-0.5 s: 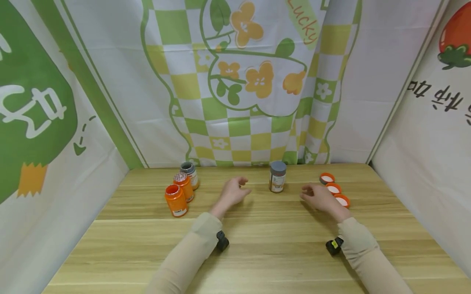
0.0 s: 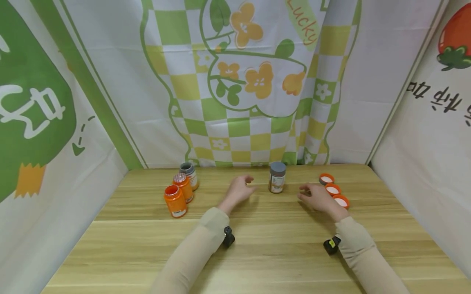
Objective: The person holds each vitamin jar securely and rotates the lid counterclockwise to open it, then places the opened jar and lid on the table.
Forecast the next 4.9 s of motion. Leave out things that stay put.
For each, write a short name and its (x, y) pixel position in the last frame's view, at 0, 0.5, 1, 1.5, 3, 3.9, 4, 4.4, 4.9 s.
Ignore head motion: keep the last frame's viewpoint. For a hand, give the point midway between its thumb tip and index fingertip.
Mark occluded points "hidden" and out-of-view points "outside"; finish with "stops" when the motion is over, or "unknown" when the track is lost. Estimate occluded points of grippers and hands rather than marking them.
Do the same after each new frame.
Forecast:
gray vitamin jar with white label: (277, 182) (277, 182) (277, 182) (277, 181) (271, 182) (266, 184) (265, 185) (261, 186) (258, 190)
gray jar lid with orange rim: (277, 167) (277, 167) (277, 167) (278, 168) (275, 171) (273, 174) (272, 175) (269, 177) (267, 181)
left hand: (248, 182) (257, 179) (265, 179) (269, 181) (265, 185) (259, 187) (258, 188) (254, 189) (251, 192)
right hand: (291, 190) (290, 189) (290, 189) (290, 189) (289, 190) (284, 191) (283, 191) (278, 189) (274, 188)

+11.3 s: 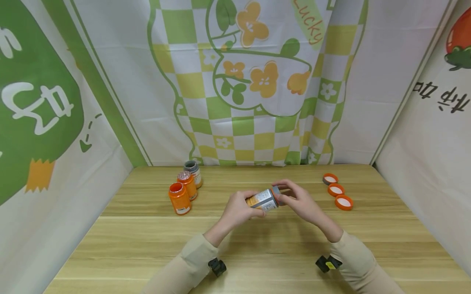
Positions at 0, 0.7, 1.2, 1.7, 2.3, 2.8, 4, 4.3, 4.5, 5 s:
right hand: (267, 189) (269, 192) (271, 195) (269, 188) (268, 185) (268, 186) (270, 190) (270, 192) (272, 194) (273, 197)

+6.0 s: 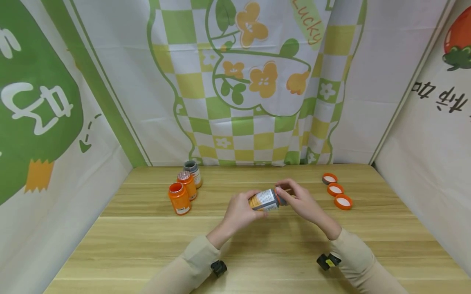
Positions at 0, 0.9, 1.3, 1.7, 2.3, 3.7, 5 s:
right hand: (269, 187) (268, 191) (269, 194) (271, 198) (268, 190) (269, 195) (270, 190)

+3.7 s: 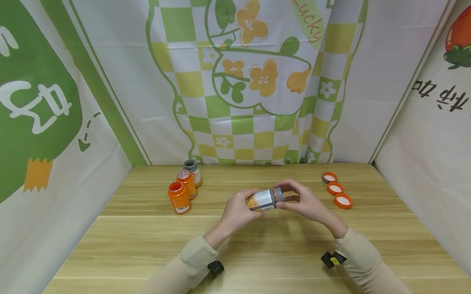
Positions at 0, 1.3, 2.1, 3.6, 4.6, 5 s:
gray vitamin jar with white label: (261, 200) (264, 202) (265, 202) (262, 199) (256, 196) (252, 197)
gray jar lid with orange rim: (278, 196) (282, 200) (282, 200) (284, 192) (286, 194) (288, 198)
right hand: (269, 194) (270, 189) (270, 194) (274, 191) (278, 191) (280, 195)

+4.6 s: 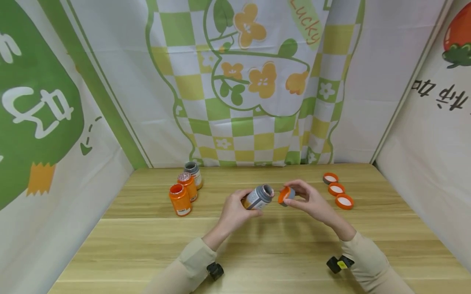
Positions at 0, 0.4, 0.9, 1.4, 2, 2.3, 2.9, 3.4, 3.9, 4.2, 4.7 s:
gray vitamin jar with white label: (257, 198) (252, 198) (246, 198) (238, 198) (226, 198) (220, 199) (213, 201) (206, 204) (202, 208) (201, 211) (197, 212)
gray jar lid with orange rim: (286, 195) (288, 199) (290, 203) (294, 204) (298, 206) (303, 208) (313, 210) (322, 211) (330, 211) (336, 213) (342, 214)
left hand: (253, 200) (248, 200) (242, 201) (234, 200) (223, 200) (217, 200) (211, 201) (205, 203) (200, 208) (198, 210) (195, 212)
right hand: (278, 192) (280, 196) (280, 200) (283, 201) (286, 204) (291, 205) (300, 206) (308, 208) (317, 209) (322, 209) (328, 212)

